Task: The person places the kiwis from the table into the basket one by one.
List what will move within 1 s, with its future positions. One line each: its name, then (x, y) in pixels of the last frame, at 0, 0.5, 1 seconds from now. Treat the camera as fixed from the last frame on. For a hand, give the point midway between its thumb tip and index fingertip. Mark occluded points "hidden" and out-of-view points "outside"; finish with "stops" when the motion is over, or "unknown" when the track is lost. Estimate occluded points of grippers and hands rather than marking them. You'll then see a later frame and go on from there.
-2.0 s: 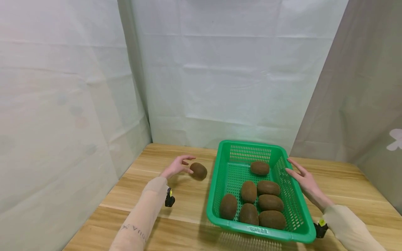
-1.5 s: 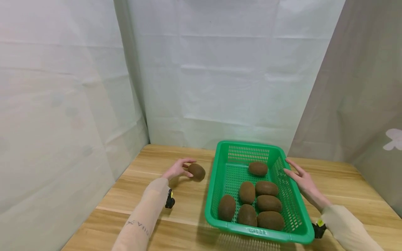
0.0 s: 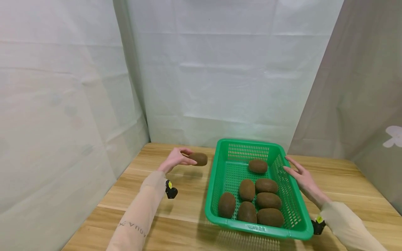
brown kiwi: (198, 159) (203, 151) (216, 148)
left hand: (188, 158) (194, 150) (207, 147)

